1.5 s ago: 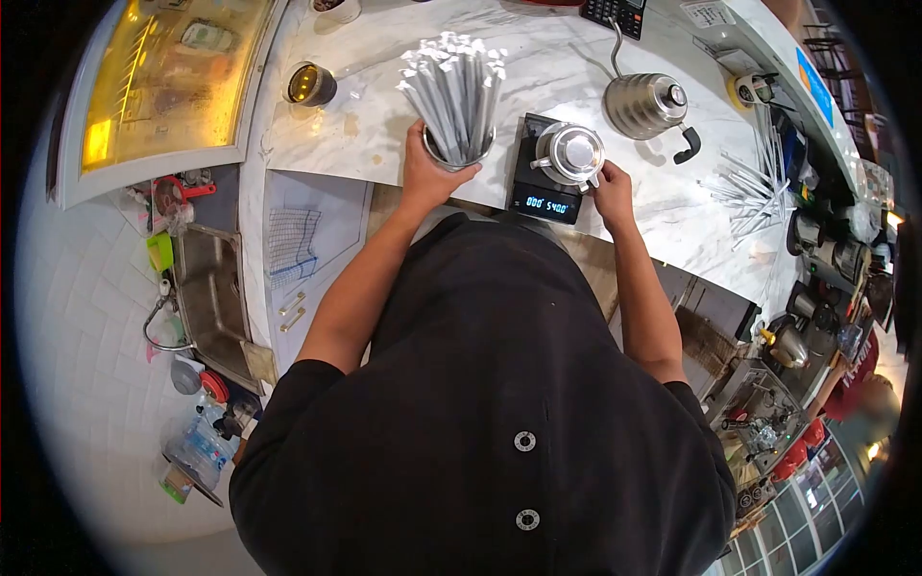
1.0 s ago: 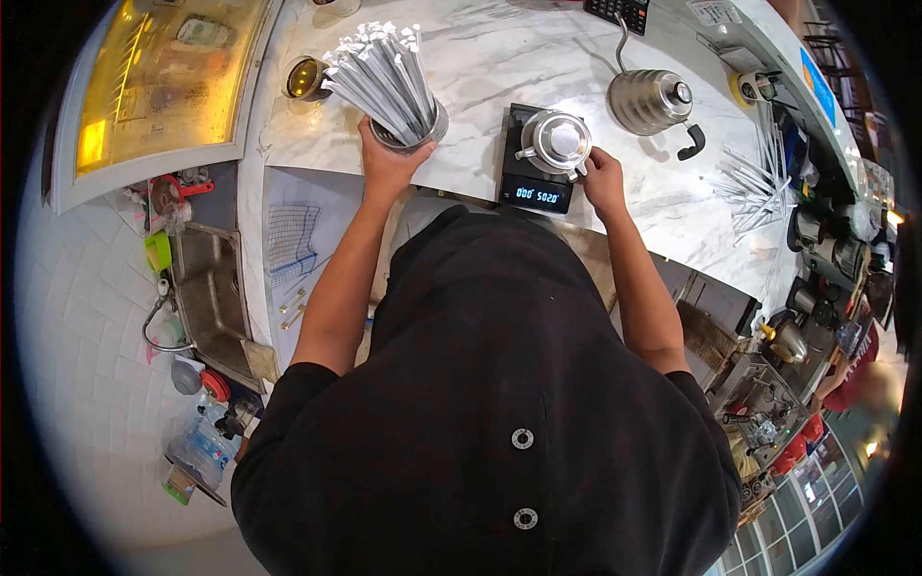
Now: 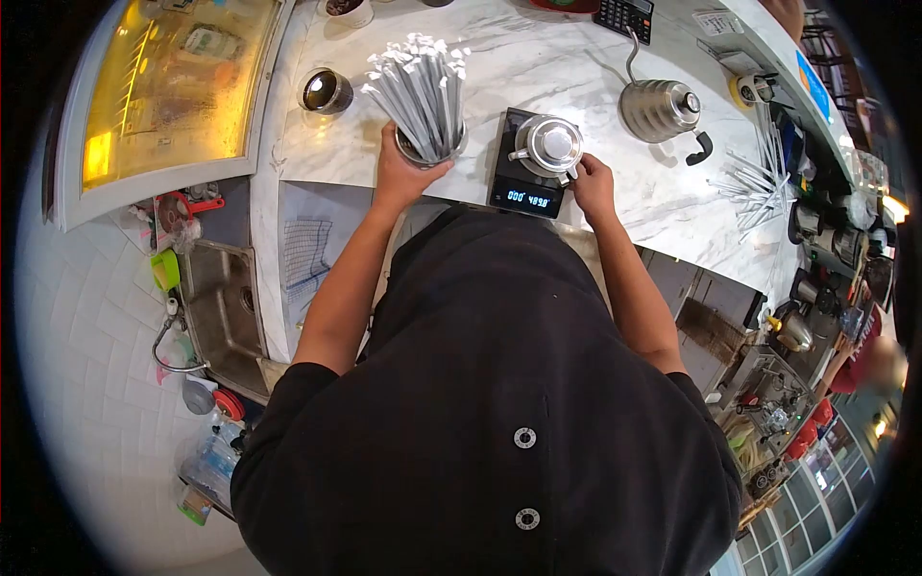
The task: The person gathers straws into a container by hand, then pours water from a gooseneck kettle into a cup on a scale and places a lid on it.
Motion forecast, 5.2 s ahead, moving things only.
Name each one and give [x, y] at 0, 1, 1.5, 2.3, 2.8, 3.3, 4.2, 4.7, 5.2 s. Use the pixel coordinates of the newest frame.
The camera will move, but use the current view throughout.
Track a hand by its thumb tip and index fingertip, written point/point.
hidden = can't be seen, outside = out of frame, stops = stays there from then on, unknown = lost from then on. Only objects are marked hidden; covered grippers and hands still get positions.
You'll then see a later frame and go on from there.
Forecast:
round steel lid: [555, 143] [544, 140] [624, 153] [583, 187] stops
steel gooseneck kettle: [658, 109] [658, 109] [658, 109] [658, 109] [658, 111] [669, 149] [645, 247] [632, 250] [631, 246]
left hand: [451, 163]/[404, 118] [452, 208]/[406, 175] [478, 225]/[453, 199] [517, 217]/[501, 198] [517, 213]/[501, 195] [513, 210]/[494, 190] [512, 172]/[503, 152] [512, 165]/[505, 148] [512, 162]/[507, 150]
right hand: [570, 161]/[567, 156] [541, 173]/[539, 114] [606, 170]/[631, 137] [576, 209]/[591, 175] [694, 132]/[681, 140] [712, 171]/[699, 186] [698, 282]/[695, 307] [679, 283]/[676, 308] [678, 276]/[679, 308]

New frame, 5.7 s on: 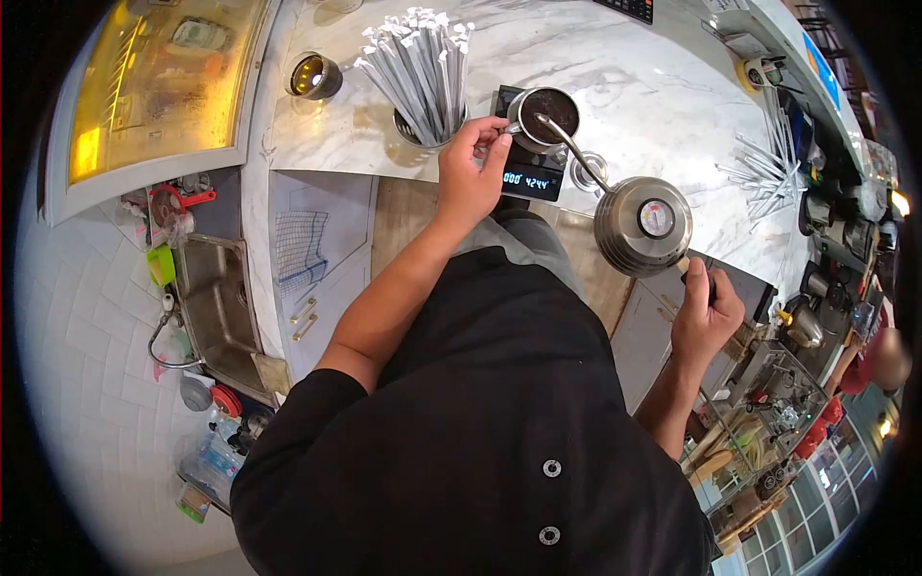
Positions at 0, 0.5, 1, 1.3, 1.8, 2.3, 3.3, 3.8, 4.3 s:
steel gooseneck kettle: [643, 226] [657, 230] [665, 235] [663, 241] [655, 257] [653, 259] [636, 240] [638, 230] [659, 213]
left hand: [506, 139]/[503, 125] [506, 140]/[499, 124] [505, 141]/[501, 127] [504, 143]/[501, 127] [503, 141]/[500, 128] [503, 140]/[500, 128] [503, 142]/[501, 128] [502, 146]/[498, 129] [481, 172]/[477, 154]
right hand: [695, 256]/[698, 295] [716, 265]/[711, 302] [719, 270]/[709, 304] [714, 275]/[706, 310] [706, 286]/[700, 324] [705, 295]/[696, 327] [692, 267]/[692, 309] [702, 264]/[695, 302] [727, 261]/[707, 273]

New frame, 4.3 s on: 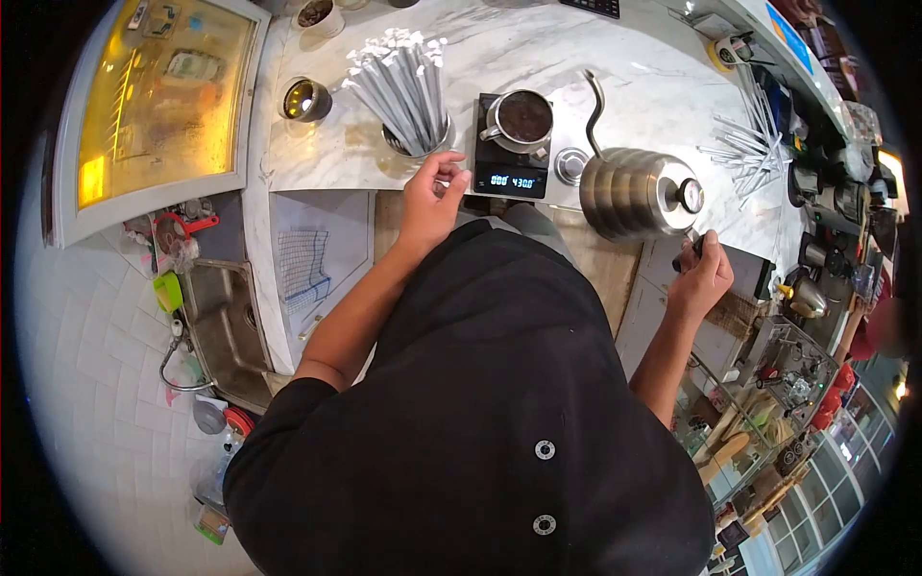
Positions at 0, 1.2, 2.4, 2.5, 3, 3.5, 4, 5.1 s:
round steel lid: [571, 166] [571, 166] [565, 182] [566, 186] [565, 193] [563, 195] [564, 190] [521, 117]
steel gooseneck kettle: [638, 194] [598, 72] stops
left hand: [467, 176]/[462, 159] [485, 189]/[476, 178] [466, 205]/[461, 194] [460, 208]/[455, 198] [449, 218]/[446, 207] [443, 218]/[441, 206] [454, 214]/[450, 202] [492, 151]/[480, 130]
right hand: [711, 233]/[693, 247] [645, 77]/[637, 100] [553, 215]/[569, 175] [551, 217]/[568, 177] [553, 209]/[571, 184] [555, 212]/[571, 179] [560, 210]/[569, 179] [540, 135]/[523, 110]

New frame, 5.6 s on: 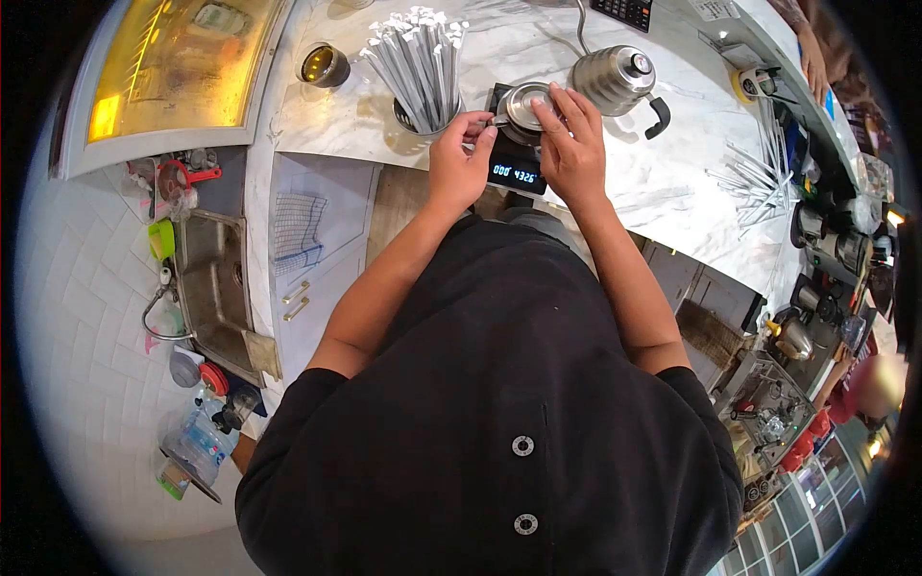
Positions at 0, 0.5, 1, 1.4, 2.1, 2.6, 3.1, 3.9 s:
metal container of wrapped straws: [424, 84] [424, 84] [424, 84] [424, 84] [424, 84] [424, 84] [419, 97] [647, 195]
left hand: [493, 130]/[490, 120] [493, 130]/[490, 119] [492, 130]/[490, 119] [491, 129]/[490, 118] [482, 138]/[475, 119] [378, 172]/[371, 162] [371, 179]/[367, 168] [529, 219]/[530, 202]
right hand: [546, 130]/[532, 101] [555, 144]/[537, 108] [544, 150]/[542, 107] [525, 142]/[545, 99] [524, 133]/[555, 90] [435, 167]/[440, 138] [425, 151]/[429, 141] [615, 259]/[626, 251]

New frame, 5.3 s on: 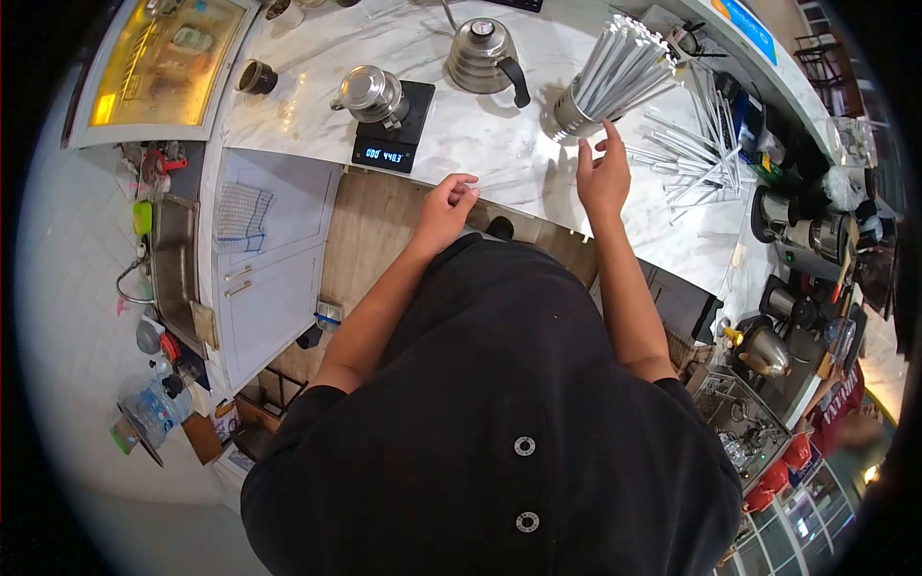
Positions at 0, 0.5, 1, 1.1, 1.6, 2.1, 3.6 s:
black digital scale: [392, 130] [392, 130] [392, 130] [392, 130] [392, 130] [400, 136] [356, 131]
steel coffee filter cup with handles: [372, 98] [372, 98] [372, 98] [372, 98] [372, 98] [392, 103] [338, 103]
round steel lid: [364, 88] [364, 88] [364, 88] [364, 88] [364, 88] [388, 94] [331, 94]
left hand: [477, 192]/[475, 182] [431, 200]/[431, 189] [324, 214]/[326, 200] [316, 213]/[318, 202] [328, 148]/[329, 136] [363, 107]/[366, 103] [323, 110]/[324, 106]
right hand: [582, 143]/[602, 124] [471, 187]/[481, 158] [354, 189]/[362, 169] [351, 177]/[361, 163] [431, 124]/[437, 126] [436, 118]/[437, 120] [382, 112]/[389, 109]

